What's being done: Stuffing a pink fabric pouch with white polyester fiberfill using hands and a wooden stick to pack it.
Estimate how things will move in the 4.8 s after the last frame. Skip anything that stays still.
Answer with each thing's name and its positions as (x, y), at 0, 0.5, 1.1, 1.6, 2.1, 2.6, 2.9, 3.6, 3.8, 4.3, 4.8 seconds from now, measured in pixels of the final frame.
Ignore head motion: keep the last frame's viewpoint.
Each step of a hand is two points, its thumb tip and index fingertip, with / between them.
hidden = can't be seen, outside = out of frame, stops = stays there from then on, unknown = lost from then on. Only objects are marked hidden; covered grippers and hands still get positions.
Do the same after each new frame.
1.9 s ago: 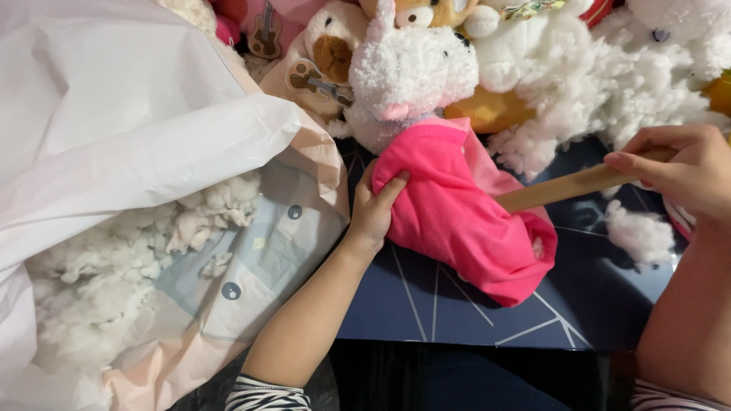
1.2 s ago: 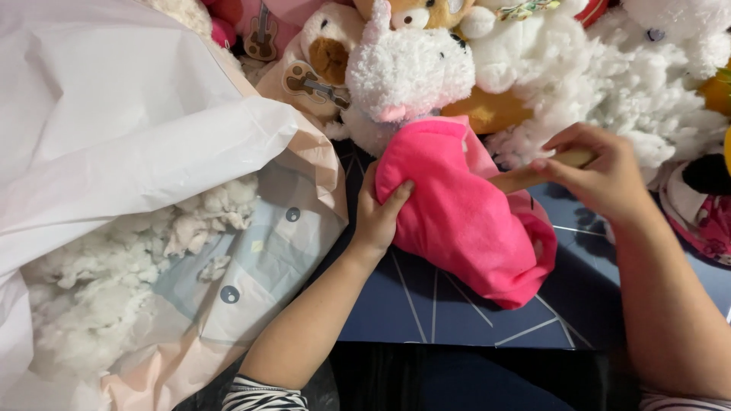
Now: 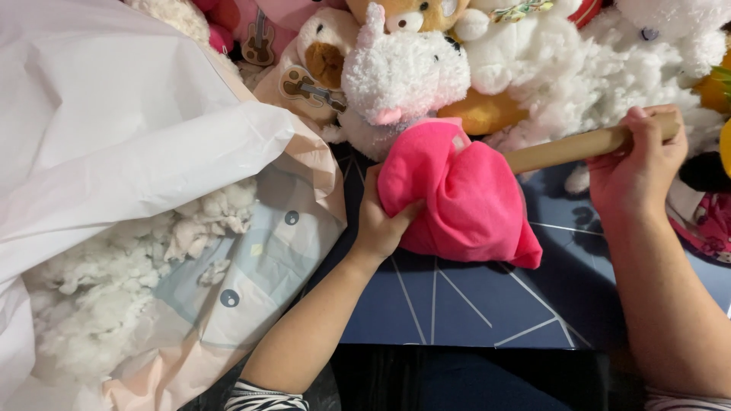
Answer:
wooden stick: (577, 147) (549, 153) (510, 162) (596, 211) (596, 211) (596, 211) (596, 211) (596, 211) (596, 211) (596, 211) (593, 199)
left hand: (424, 200)/(396, 162) (391, 188)/(389, 170) (378, 174)/(388, 162) (371, 172)/(377, 175) (379, 199)/(372, 181) (377, 194)/(367, 178) (376, 191)/(367, 180) (379, 193)/(372, 178) (382, 198)/(378, 167) (388, 196)/(384, 168) (384, 193)/(372, 158)

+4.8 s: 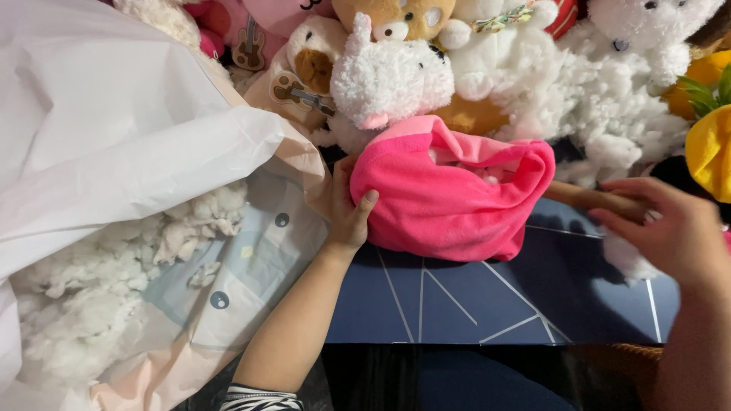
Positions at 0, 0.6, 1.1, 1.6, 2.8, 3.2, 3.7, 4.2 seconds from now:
pink fabric pouch: (449, 192) (446, 198) (433, 201) (448, 201) (448, 203) (451, 205) stops
wooden stick: (577, 198) (589, 176) (501, 189) (577, 176) (506, 183) (540, 178) (499, 180) (512, 175)
left hand: (375, 192)/(363, 158) (391, 195)/(372, 159) (382, 182)/(365, 163) (389, 184)/(376, 165) (405, 195)/(390, 161) (403, 189)/(395, 157) (387, 184)/(391, 157) (394, 178)/(396, 160)
right hand: (601, 216)/(611, 187) (638, 150)/(648, 138) (520, 180)/(535, 168) (609, 149)/(621, 149) (516, 174)/(524, 169) (576, 161)/(583, 162) (519, 173)/(521, 169) (535, 163)/(540, 166)

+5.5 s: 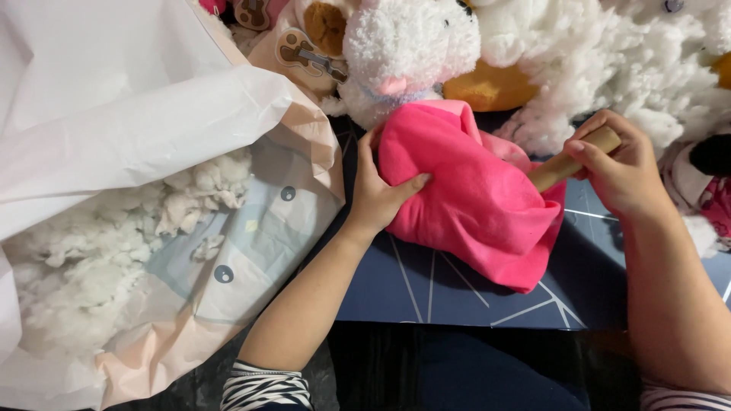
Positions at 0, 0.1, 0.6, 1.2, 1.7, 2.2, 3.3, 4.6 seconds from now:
pink fabric pouch: (471, 194) (470, 193) (457, 178) (464, 171) (468, 169) (467, 171) (465, 177) (467, 182)
wooden stick: (556, 168) (545, 167) (530, 162) (541, 157) (550, 152) (543, 160) (525, 158) (561, 143)
left hand: (428, 174)/(385, 124) (425, 170)/(383, 127) (410, 157)/(380, 127) (432, 181)/(388, 115) (428, 168)/(392, 118) (423, 168)/(397, 125) (412, 155)/(398, 130) (416, 152)/(397, 129)
right hand: (569, 143)/(577, 145) (558, 145)/(566, 145) (544, 148)/(555, 147) (563, 136)/(573, 145) (579, 132)/(586, 141) (566, 145)/(575, 149) (536, 148)/(540, 145) (610, 127)/(620, 136)

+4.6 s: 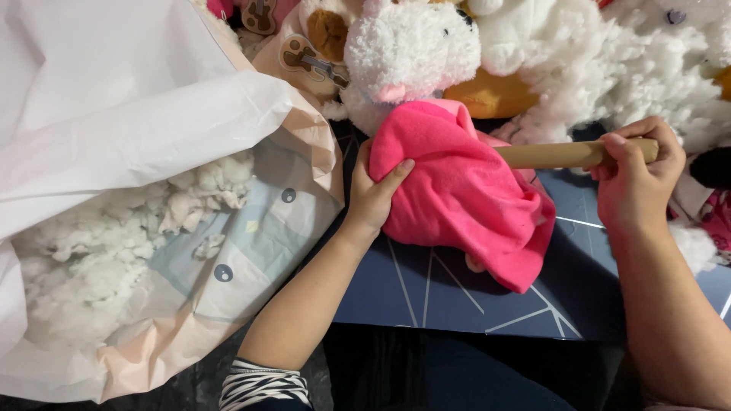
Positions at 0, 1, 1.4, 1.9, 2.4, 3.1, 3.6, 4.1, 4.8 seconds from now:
wooden stick: (557, 155) (562, 176) (540, 183) (571, 168) (537, 189) (557, 172) (531, 183) (562, 167) (548, 171)
left hand: (411, 162)/(394, 138) (419, 172)/(393, 128) (413, 169)/(386, 136) (436, 194)/(391, 128) (433, 189)/(381, 136) (415, 171)/(404, 141) stops
right hand: (606, 141)/(615, 150) (600, 154)/(608, 152) (532, 174)/(546, 169) (622, 143)/(635, 151) (519, 187)/(535, 178) (577, 153)/(586, 161) (517, 184)/(530, 176) (614, 147)/(622, 157) (579, 148)/(591, 157)

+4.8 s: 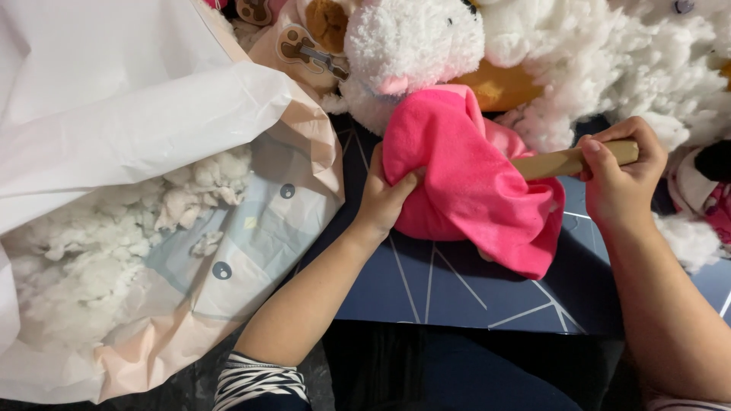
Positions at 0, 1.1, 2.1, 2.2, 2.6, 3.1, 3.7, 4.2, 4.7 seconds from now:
pink fabric pouch: (472, 179) (471, 182) (466, 181) (464, 184) (469, 189) (470, 203) (465, 194) stops
wooden stick: (554, 164) (559, 158) (536, 164) (538, 169) (559, 135) (519, 154) (535, 155) (523, 182) (540, 160)
left hand: (421, 170)/(404, 136) (424, 165)/(408, 141) (424, 162)/(406, 130) (434, 160)/(413, 136) (422, 167)/(415, 136) (398, 148)/(408, 131) (399, 147)/(406, 141) (416, 158)/(408, 137) (407, 149)/(398, 120)
right hand: (586, 141)/(598, 151) (587, 136)/(599, 143) (543, 153)/(548, 155) (527, 160)/(529, 154) (622, 124)/(628, 136) (568, 141)/(568, 147) (573, 143)/(578, 151) (515, 183)/(527, 171) (567, 144)/(570, 153)

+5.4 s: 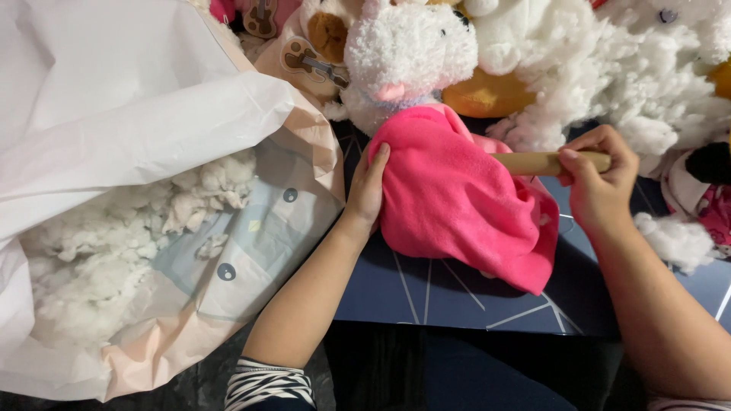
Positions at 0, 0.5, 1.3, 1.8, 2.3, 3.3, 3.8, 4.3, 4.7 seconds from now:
wooden stick: (535, 163) (512, 190) (521, 180) (523, 179) (569, 115) (509, 141) stops
clump of white fiberfill: (560, 94) (560, 94) (560, 94) (560, 94) (560, 94) (552, 101) (587, 115) (577, 118) (598, 150)
left hand: (392, 139)/(393, 128) (400, 144)/(393, 132) (407, 157)/(393, 135) (416, 152)/(405, 135) (397, 143)/(385, 123) (398, 147)/(387, 126) (389, 150)/(386, 124) stops
right hand: (563, 149)/(566, 148) (498, 187)/(506, 176) (518, 177)/(530, 173) (507, 177)/(519, 169) (631, 121)/(636, 126) (529, 143)/(539, 140) (602, 123)/(620, 95) (580, 124)/(620, 138) (641, 146)/(660, 148)

